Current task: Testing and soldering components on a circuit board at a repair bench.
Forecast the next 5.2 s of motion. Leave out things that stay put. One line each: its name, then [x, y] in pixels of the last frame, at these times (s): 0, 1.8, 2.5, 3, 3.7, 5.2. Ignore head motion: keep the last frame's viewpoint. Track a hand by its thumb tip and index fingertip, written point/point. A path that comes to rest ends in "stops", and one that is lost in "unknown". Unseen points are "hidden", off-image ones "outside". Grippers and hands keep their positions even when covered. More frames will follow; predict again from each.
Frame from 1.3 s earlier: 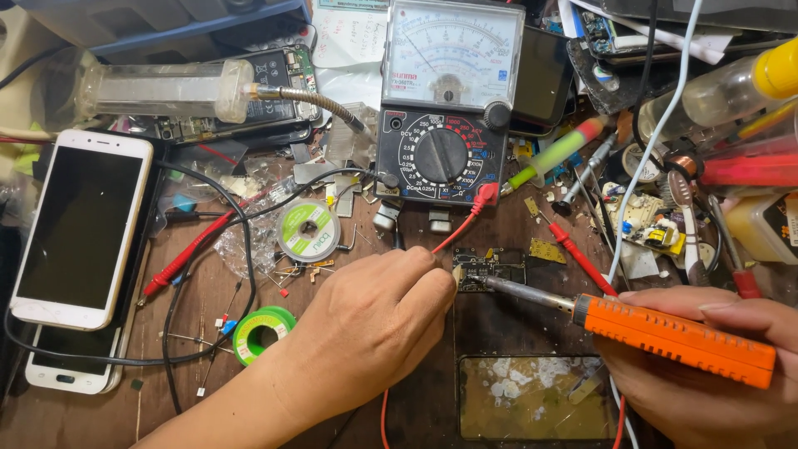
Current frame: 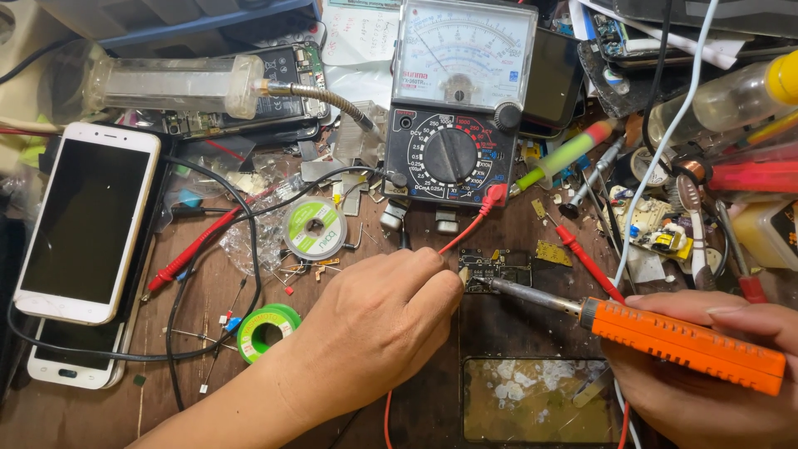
right hand: [586, 229]/[561, 220] [592, 240]/[583, 223] [588, 226]/[584, 208] [592, 237]/[592, 217] [589, 215]/[595, 194] [606, 216]/[619, 193]

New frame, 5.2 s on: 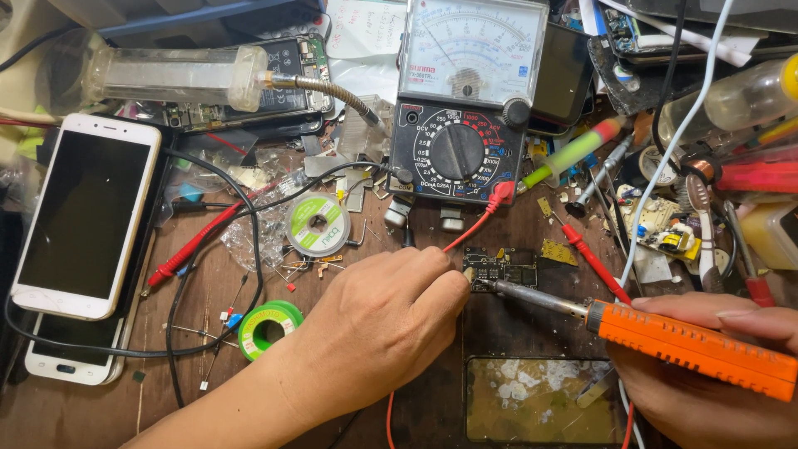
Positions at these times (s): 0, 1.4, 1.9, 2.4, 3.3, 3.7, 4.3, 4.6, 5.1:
orange soldering iron: [663, 339] [662, 338] [669, 339] [664, 338] [687, 336] hidden hidden hidden hidden
left hand: [454, 291]/[437, 310] [454, 288]/[434, 311] [450, 291]/[435, 310] [455, 289]/[434, 310] [450, 292]/[399, 311] [479, 330]/[442, 311] [474, 334]/[460, 304] stops
right hand: [616, 217]/[629, 194] [616, 218]/[637, 189] [640, 228]/[662, 199] [626, 218]/[652, 188] [707, 253]/[635, 243] unknown

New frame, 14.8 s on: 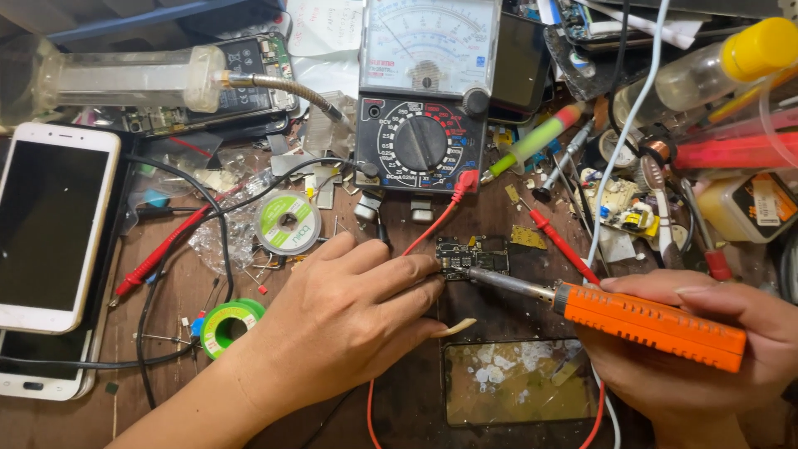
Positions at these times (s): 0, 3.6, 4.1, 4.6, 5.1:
orange soldering iron: hidden hidden hidden [772, 434] [671, 380]

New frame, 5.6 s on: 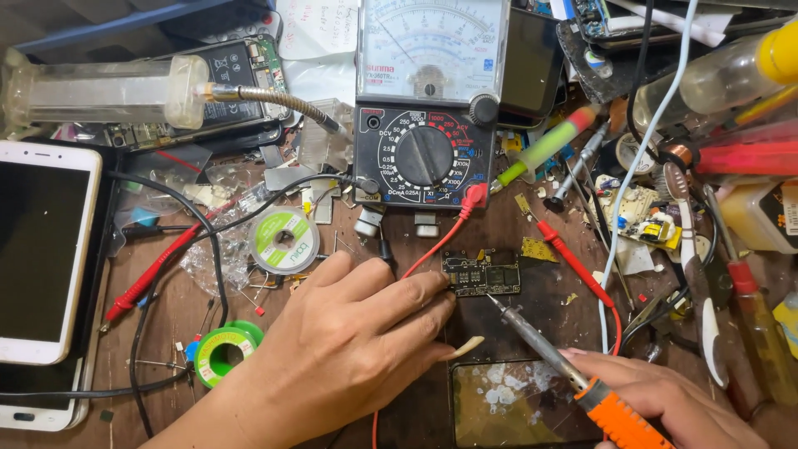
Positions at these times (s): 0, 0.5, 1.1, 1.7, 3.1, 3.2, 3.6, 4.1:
orange soldering iron: [608, 412] [595, 408] [567, 419] [555, 412] [569, 411] [608, 407] [591, 356] [528, 320]
left hand: [458, 341]/[446, 305] [459, 345]/[446, 304] [457, 335]/[443, 301] [451, 335]/[442, 299] [453, 337]/[444, 300] [454, 340]/[445, 303] [457, 356]/[440, 324] [455, 364]/[410, 350]
right hand: outside/[594, 416] [596, 436]/[580, 404] outside/[559, 400] [565, 423]/[550, 388] [566, 445]/[550, 385] outside/[570, 367] [530, 407]/[535, 280] [495, 347]/[536, 296]

